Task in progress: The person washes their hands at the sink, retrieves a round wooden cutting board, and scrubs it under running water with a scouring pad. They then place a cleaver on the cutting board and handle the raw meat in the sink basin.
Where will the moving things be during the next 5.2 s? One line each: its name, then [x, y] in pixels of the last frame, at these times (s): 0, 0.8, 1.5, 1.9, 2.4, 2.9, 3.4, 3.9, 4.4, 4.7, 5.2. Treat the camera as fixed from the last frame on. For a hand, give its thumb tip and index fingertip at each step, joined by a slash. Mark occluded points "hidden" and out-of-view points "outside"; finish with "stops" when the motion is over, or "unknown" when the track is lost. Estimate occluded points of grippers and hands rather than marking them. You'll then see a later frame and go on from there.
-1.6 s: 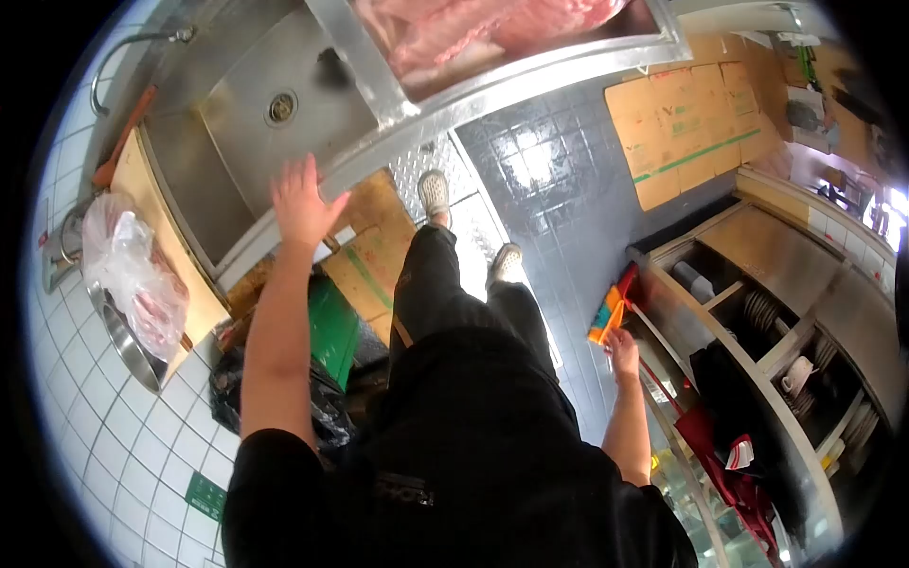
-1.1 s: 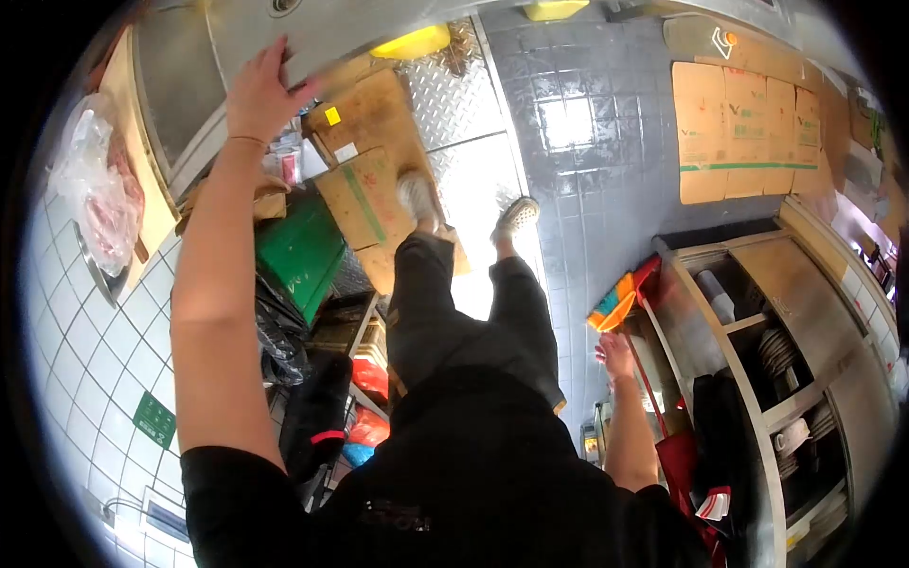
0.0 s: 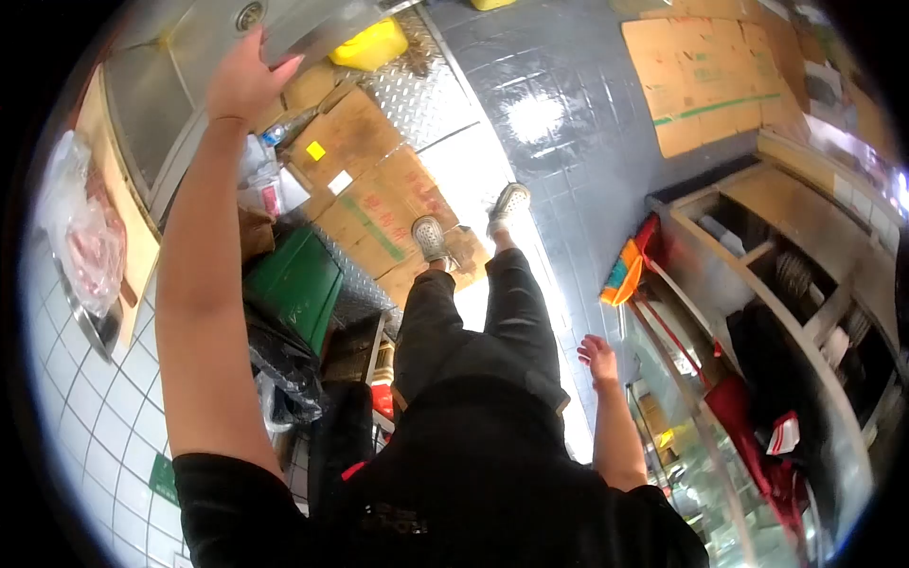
left hand: [294, 54]/[260, 26] [282, 50]/[245, 28] [277, 52]/[244, 31] [284, 55]/[248, 30] [292, 75]/[263, 37] [441, 98]/[445, 29] outside outside outside [531, 10]/[556, 28] unknown
right hand: [587, 341]/[584, 337] [602, 383]/[600, 382] [608, 369]/[604, 367] [614, 364]/[611, 362] [630, 265]/[626, 263] [593, 38]/[563, 37] [571, 2]/[548, 1] outside outside [591, 27]/[574, 20] unknown

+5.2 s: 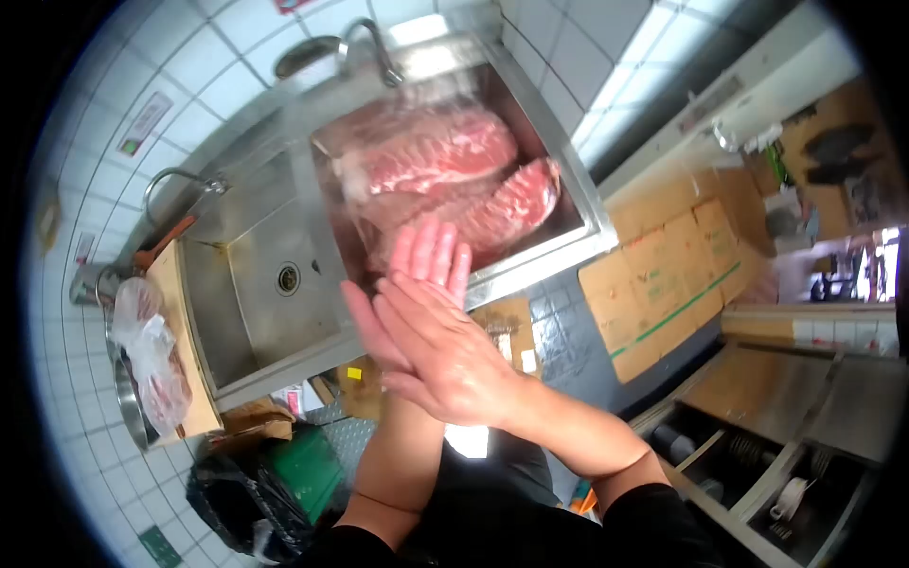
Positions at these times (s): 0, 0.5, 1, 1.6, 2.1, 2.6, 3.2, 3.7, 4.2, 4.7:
left hand: [341, 287]/[405, 222] [123, 314]/[145, 247] [99, 280]/[119, 223] [114, 227]/[123, 254] [169, 237]/[178, 221] [137, 260]/[134, 258] [133, 261]/[143, 265] [139, 269]/[141, 253] [161, 253]/[173, 244] [152, 249]/[155, 262]
right hand: [390, 371]/[388, 301] [154, 364]/[153, 288] [97, 251]/[110, 205] [134, 239]/[145, 244] [157, 181]/[165, 207] [154, 227]/[136, 253] [182, 257]/[187, 262] [146, 247]/[155, 248] [142, 260]/[162, 261] [147, 258]/[160, 271]

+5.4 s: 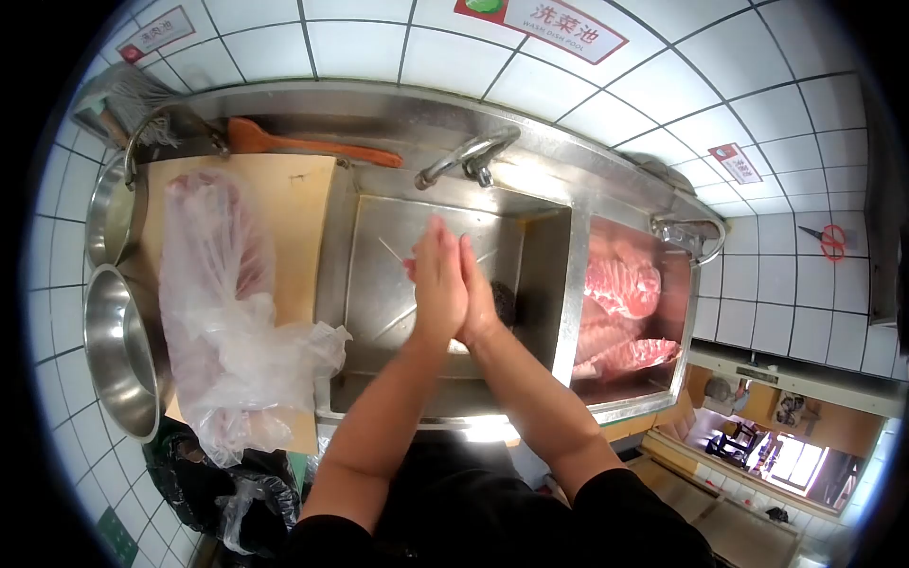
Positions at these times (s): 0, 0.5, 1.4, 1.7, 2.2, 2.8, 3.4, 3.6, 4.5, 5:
left hand: [454, 239]/[443, 222] [457, 265]/[454, 243] [407, 160]/[415, 180] [403, 166]/[414, 192] [396, 163]/[381, 151] [417, 178]/[402, 168] [372, 187]/[394, 180] [373, 188]/[390, 186] [393, 179]/[404, 169] [391, 172]/[391, 163]
right hand: [468, 237]/[432, 232] [468, 223]/[441, 241] [471, 185]/[480, 179] [434, 182]/[412, 182] [414, 170]/[369, 175] [421, 167]/[385, 173] [394, 163]/[395, 182] [378, 178]/[385, 201] [404, 171]/[392, 178] [411, 180]/[385, 191]

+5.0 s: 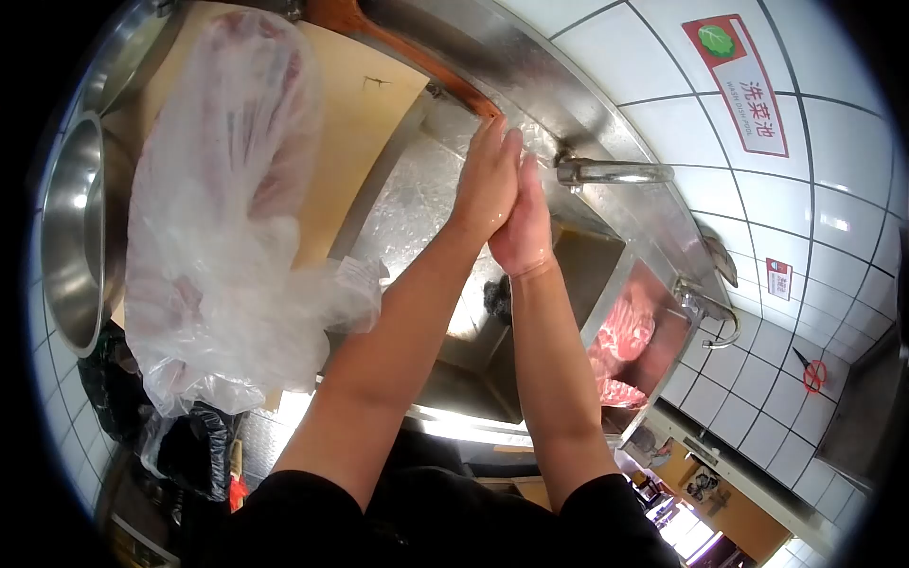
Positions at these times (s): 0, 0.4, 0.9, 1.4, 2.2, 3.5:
left hand: [513, 135]/[505, 122] [455, 122]/[493, 133] [473, 140]/[502, 156] [497, 156]/[525, 163] [515, 152]/[519, 156] [480, 155]/[500, 167]
right hand: [537, 158]/[486, 149] [536, 144]/[509, 137] [510, 130]/[489, 154] [508, 159]/[500, 172] [527, 152]/[488, 151] [502, 160]/[497, 181]

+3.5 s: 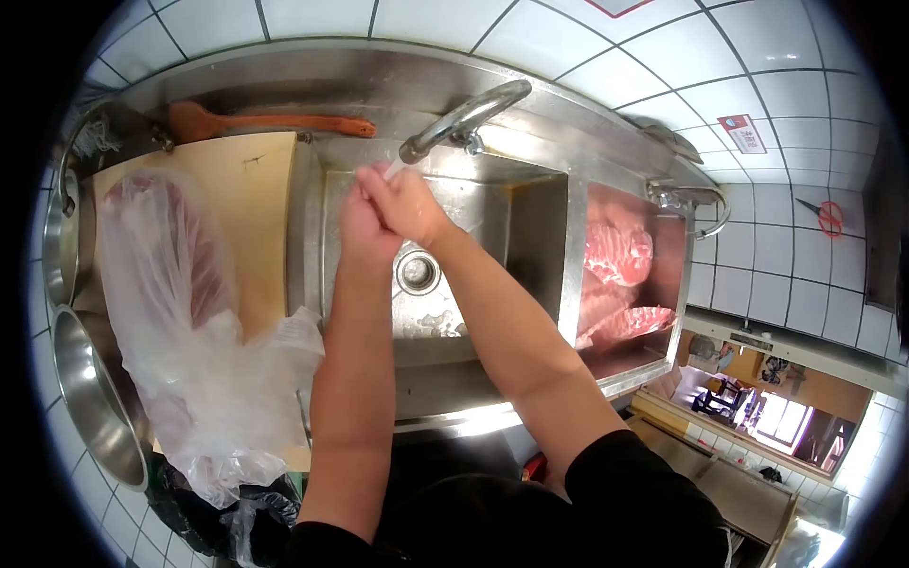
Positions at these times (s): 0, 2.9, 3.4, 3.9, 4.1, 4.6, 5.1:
round wooden cutting board: hidden hidden hidden [591, 314] [591, 314] [591, 314] [575, 301]
left hand: [363, 171]/[384, 173] [455, 471]/[438, 439] [561, 428]/[581, 409] [580, 434]/[580, 418] [562, 417]/[561, 402] [574, 304]/[564, 291] [589, 281]/[578, 269]
right hand: [368, 169]/[377, 190] [680, 444]/[672, 427] [502, 544]/[497, 544] [522, 547]/[515, 546] [515, 546]/[509, 545] [471, 563]/[464, 564] [488, 537]/[481, 538]

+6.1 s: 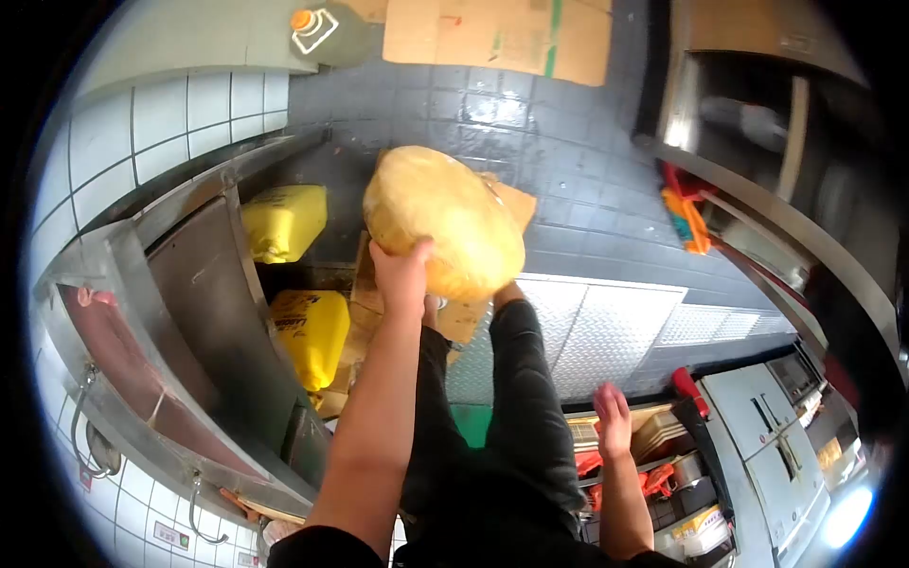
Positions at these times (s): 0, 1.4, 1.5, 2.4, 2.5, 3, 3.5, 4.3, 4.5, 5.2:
round wooden cutting board: [445, 222] outside outside [269, 540] [268, 533] [258, 558] outside [256, 495] [255, 492] [253, 514]
left hand: [428, 240]/[384, 234] outside outside/[274, 562] [278, 538]/[276, 518] [279, 535]/[278, 516] [275, 564]/[271, 544] [258, 563]/[245, 567] [291, 497]/[274, 499] [289, 487]/[275, 484] [229, 529]/[232, 515]
right hand: [610, 394]/[606, 384] outside/[280, 536] [317, 554]/[293, 511] [234, 531]/[226, 499] [226, 522]/[225, 489] [202, 498]/[222, 467] [241, 566]/[227, 533] [248, 472]/[266, 458] [255, 456]/[275, 443] [217, 512]/[200, 504]

